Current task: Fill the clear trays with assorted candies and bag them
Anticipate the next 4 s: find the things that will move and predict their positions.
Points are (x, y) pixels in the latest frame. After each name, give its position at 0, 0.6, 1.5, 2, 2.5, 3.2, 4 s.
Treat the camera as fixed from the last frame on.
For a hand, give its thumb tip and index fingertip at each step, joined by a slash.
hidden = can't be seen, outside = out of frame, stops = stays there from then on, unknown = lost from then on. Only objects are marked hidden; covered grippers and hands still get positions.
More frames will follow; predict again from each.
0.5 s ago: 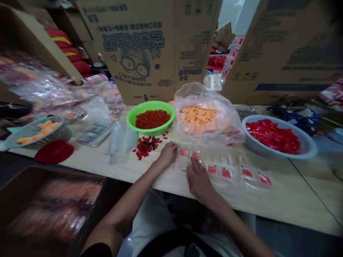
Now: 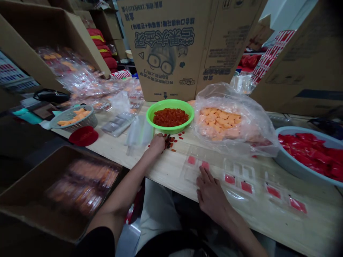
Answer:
dark oval gummy candy: hidden (165, 137) (185, 148) (199, 156) stops
dark oval gummy candy: hidden hidden hidden (250, 165) (237, 170) stops
dark oval gummy candy: hidden hidden hidden hidden hidden (175, 134) (279, 182)
left hand: (162, 142)/(165, 143) (165, 139)/(166, 136) (199, 156)/(201, 160) (248, 167)/(251, 167) (233, 171)/(245, 171) (178, 136)/(176, 133) (249, 161)/(256, 164)
right hand: (202, 192)/(197, 183) (202, 196)/(197, 189) (209, 198)/(203, 185) (258, 196)/(252, 184) (281, 203)/(284, 192) (278, 203)/(279, 189) (286, 211)/(289, 191)

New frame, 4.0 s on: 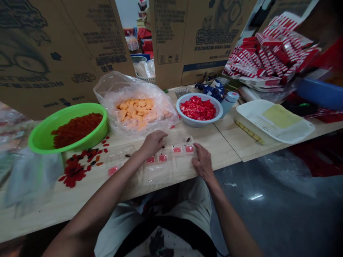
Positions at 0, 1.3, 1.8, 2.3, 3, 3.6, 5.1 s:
handful of orange gummies: hidden hidden (90, 127) (86, 146) (114, 161) (113, 163) hidden
right hand: (196, 160)/(194, 145) (195, 143)/(188, 137) (145, 166)/(135, 159) (132, 167)/(126, 161) (127, 186)/(119, 177) (127, 186)/(119, 177) (129, 177)/(127, 164)

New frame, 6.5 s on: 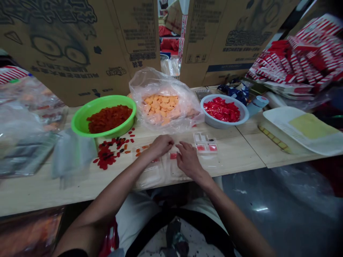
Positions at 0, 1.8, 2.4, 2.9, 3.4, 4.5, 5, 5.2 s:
handful of orange gummies: hidden (108, 114) (178, 143) (184, 146) (181, 145) (182, 147) (185, 146) (181, 145)
left hand: (169, 145)/(171, 147) (114, 115)/(115, 112) (176, 139)/(177, 138) (179, 147)/(182, 149) (178, 149)/(179, 150) stops
right hand: (179, 155)/(175, 147) (201, 154)/(195, 148) (197, 150)/(189, 144) (191, 148)/(190, 147) (189, 148)/(189, 148) (194, 150)/(188, 147) (194, 153)/(187, 149) (201, 154)/(194, 149)

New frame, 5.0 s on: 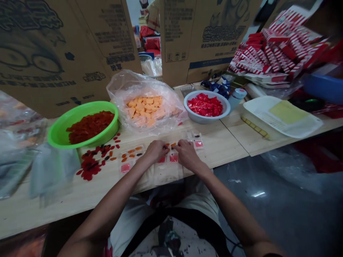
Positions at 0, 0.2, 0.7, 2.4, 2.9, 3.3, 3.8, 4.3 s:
pinch of orange gummies: hidden hidden hidden hidden hidden (93, 124) (129, 113) (190, 125)
left hand: (167, 150)/(167, 151) (167, 151)/(166, 153) (182, 136)/(182, 137) (101, 127)/(101, 126) (107, 124)/(103, 127) (98, 127)/(98, 125) (133, 115)/(131, 111) (193, 126)/(195, 123)
right hand: (180, 152)/(173, 149) (186, 152)/(180, 149) (201, 150)/(197, 142) (189, 134)/(188, 133) (188, 134)/(188, 133) (195, 136)/(189, 134) (205, 137)/(198, 131) (213, 143)/(207, 137)

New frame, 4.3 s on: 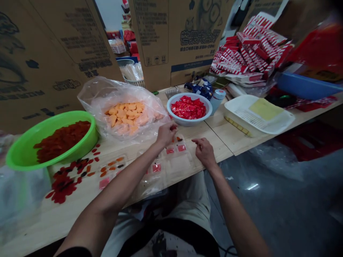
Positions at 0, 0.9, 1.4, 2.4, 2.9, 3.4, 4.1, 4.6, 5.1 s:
pinch of orange gummies: (175, 130) (174, 138) stops
bunch of red wrapped candies: hidden hidden hidden (186, 110) (197, 108) (179, 117) (133, 156) (139, 159) (127, 162)
left hand: (177, 131)/(179, 128) (155, 159)/(158, 160) (165, 178)/(162, 161) (131, 200)/(131, 177) (110, 174)/(117, 168) (121, 153)/(126, 148) (129, 160)/(130, 153) (130, 154)/(131, 152) (107, 168)/(104, 160)
right hand: (199, 147)/(192, 141) (185, 150)/(179, 144) (174, 158)/(172, 148) (183, 116)/(184, 105) (194, 103)/(194, 102) (171, 120)/(168, 122) (138, 150)/(132, 144) (154, 166)/(146, 165) (154, 168)/(146, 167)

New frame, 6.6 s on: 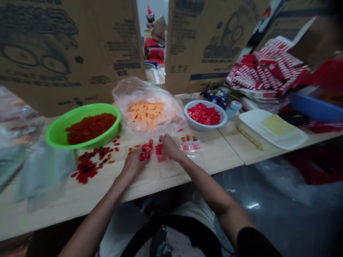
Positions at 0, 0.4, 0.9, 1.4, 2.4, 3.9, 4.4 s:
bunch of red wrapped candies: (150, 149) (156, 144) (152, 148) (146, 147) (135, 144) hidden hidden
pale orange marshmallow candy: hidden hidden hidden hidden hidden (143, 122) (127, 145)
pale orange marshmallow candy: hidden hidden hidden hidden hidden (155, 118) (151, 136)
left hand: (148, 158)/(147, 159) (165, 130)/(161, 131) (159, 128)/(160, 127) (154, 145)/(157, 144) (129, 147)/(129, 142) (148, 119)/(147, 119) (125, 145)/(127, 139)
right hand: (166, 147)/(161, 142) (161, 150)/(159, 143) (187, 133)/(180, 129) (160, 153)/(157, 144) (152, 148)/(151, 144) (153, 117)/(154, 113) (154, 139)/(152, 132)

